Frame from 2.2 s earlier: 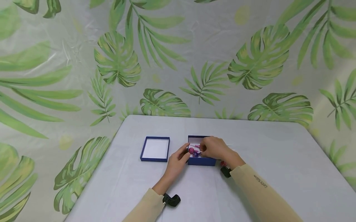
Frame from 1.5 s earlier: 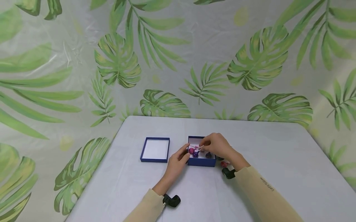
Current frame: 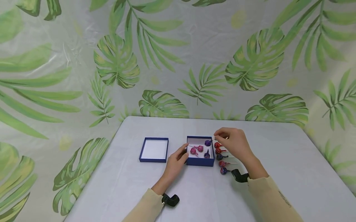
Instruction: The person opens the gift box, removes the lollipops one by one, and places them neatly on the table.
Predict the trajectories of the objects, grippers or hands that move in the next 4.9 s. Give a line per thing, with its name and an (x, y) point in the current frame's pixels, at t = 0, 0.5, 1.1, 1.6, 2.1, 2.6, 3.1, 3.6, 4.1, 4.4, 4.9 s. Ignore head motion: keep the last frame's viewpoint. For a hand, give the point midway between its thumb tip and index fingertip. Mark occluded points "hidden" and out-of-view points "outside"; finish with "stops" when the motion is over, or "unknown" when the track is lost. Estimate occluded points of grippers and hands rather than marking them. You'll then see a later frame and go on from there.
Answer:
purple lollipop: (207, 143) (216, 143) (226, 143) (228, 145) stops
right hand: (216, 137) (226, 136) (236, 136) (238, 138) (239, 140) (240, 146) (239, 148) (240, 149) (241, 142) (237, 139) (226, 141)

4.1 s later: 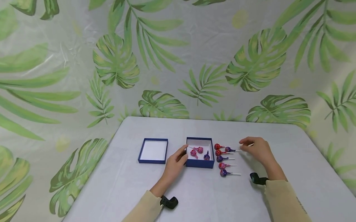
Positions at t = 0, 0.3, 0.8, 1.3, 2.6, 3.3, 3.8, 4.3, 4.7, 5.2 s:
right hand: (241, 144) (237, 141) (226, 143) (212, 148) (195, 151) (195, 151) (198, 147) (196, 154) (197, 149) (201, 144)

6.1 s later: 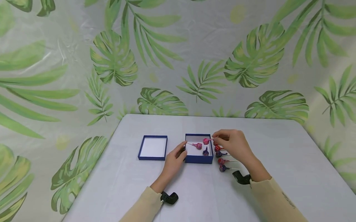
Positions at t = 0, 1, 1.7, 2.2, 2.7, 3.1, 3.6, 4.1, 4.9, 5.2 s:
pink lollipop: (206, 141) (218, 142) (226, 147) (228, 150) (228, 151) (228, 151) (231, 151) (230, 152) stops
right hand: (215, 138) (227, 138) (235, 143) (237, 146) (237, 146) (238, 146) (241, 150) (241, 151) stops

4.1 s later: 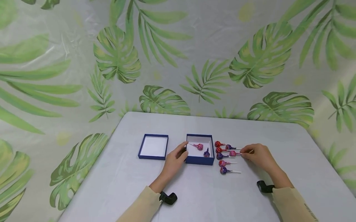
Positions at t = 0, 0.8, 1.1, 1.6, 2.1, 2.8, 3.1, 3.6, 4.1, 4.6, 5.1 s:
right hand: (243, 153) (239, 153) (240, 153) (242, 149) (238, 146) (222, 143) (214, 142) (202, 143) (198, 145) (197, 145) (196, 147)

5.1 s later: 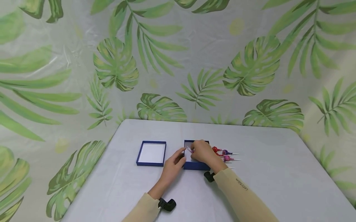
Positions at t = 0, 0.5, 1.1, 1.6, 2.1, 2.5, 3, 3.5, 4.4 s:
pink lollipop: hidden (198, 158) (196, 158) (195, 152) (196, 149) (201, 147) (210, 148) (219, 152) (226, 161)
right hand: (193, 152) (195, 151) (199, 150) (200, 147) (203, 143) (209, 141) (218, 143) (227, 147) (235, 156)

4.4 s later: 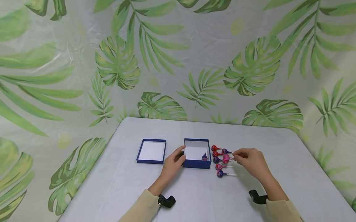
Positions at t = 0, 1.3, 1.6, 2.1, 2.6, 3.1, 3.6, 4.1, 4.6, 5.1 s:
right hand: (235, 155) (240, 162) (239, 163) (239, 164) (240, 164) (242, 160) (234, 153) (221, 149) (209, 148) (203, 154)

